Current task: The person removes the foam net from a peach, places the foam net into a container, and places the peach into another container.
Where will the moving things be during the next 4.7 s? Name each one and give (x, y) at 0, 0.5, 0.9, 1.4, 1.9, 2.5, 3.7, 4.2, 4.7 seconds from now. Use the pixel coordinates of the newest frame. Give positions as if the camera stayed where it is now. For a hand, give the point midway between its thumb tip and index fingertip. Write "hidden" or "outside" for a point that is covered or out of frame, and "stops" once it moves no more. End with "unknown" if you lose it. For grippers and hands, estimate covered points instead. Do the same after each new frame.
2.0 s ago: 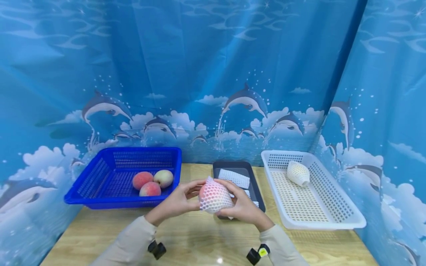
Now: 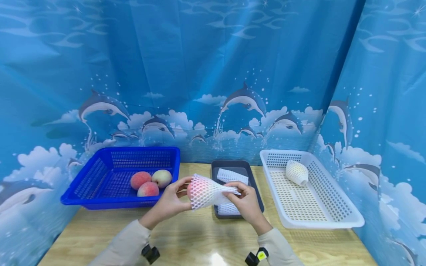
pink and yellow peach: (201, 191) (196, 190) (189, 189) (174, 185) (154, 181) (128, 178) (130, 187) stops
white foam net: (210, 192) (214, 191) (224, 185) (234, 186) (235, 182) (232, 190) stops
left hand: (196, 191) (194, 190) (188, 188) (173, 184) (152, 179) (126, 176) (125, 186) stops
right hand: (223, 190) (229, 188) (237, 184) (246, 179) (247, 180) (242, 185) (242, 188) stops

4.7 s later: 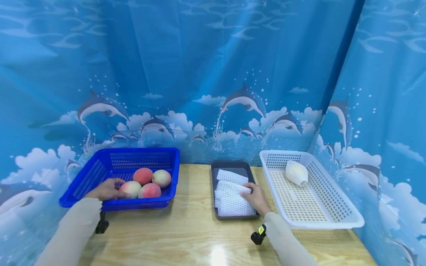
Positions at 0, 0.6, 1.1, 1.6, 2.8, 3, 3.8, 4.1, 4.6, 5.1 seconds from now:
left hand: (126, 190) (127, 187) (127, 183) (137, 174) (182, 185) (189, 191) (194, 200) stops
right hand: (242, 190) (241, 185) (245, 177) (258, 165) (305, 168) (305, 174) (303, 179) stops

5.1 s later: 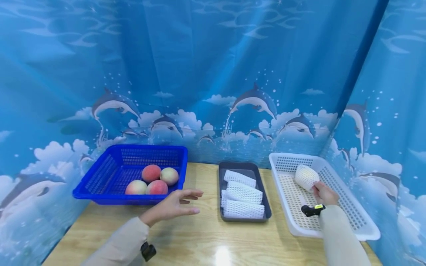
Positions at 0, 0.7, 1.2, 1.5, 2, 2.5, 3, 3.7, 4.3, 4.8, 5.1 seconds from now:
pale peach in white foam net: (307, 177) (305, 180) (306, 184) (307, 186) (307, 186) (306, 185) (305, 185) (311, 181) (308, 171) (300, 167) (289, 166)

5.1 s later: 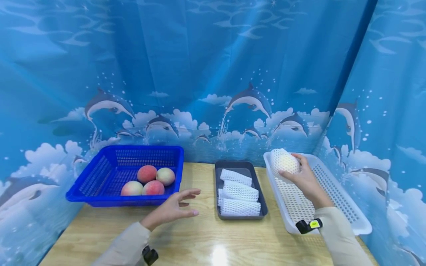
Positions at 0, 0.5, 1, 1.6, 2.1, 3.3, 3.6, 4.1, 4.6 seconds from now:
pale peach in white foam net: (284, 164) (262, 169) (234, 184) (211, 205) (202, 213) stops
left hand: (199, 201) (199, 201) (197, 202) (192, 208) (188, 211) (187, 215) unknown
right hand: (286, 161) (262, 167) (234, 183) (211, 204) (201, 214) (198, 215) (199, 215) (204, 211) (218, 197)

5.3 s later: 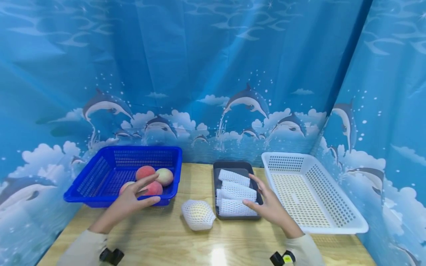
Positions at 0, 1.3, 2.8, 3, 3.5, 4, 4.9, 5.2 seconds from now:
pale peach in white foam net: (198, 215) (198, 215) (198, 215) (198, 215) (195, 213) (194, 213) (201, 203) (205, 201)
left hand: (156, 186) (153, 185) (183, 204) (185, 208) (184, 214) (182, 215) (181, 208) (183, 200)
right hand: (246, 187) (255, 191) (207, 202) (200, 206) (195, 211) (193, 213) (200, 203) (205, 200)

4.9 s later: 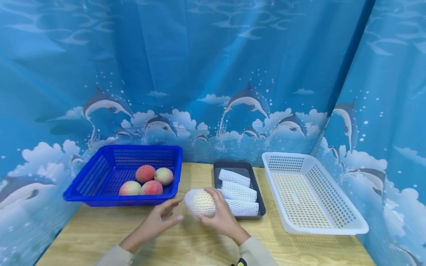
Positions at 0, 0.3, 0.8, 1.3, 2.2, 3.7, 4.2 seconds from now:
pale peach in white foam net: (201, 203) (206, 201) (214, 196) (220, 195) (223, 195) (218, 194) (216, 197)
left hand: (181, 208) (183, 199) (187, 189) (194, 185) (203, 188) (207, 193) (208, 196)
right hand: (200, 203) (205, 200) (214, 194) (220, 190) (223, 190) stops

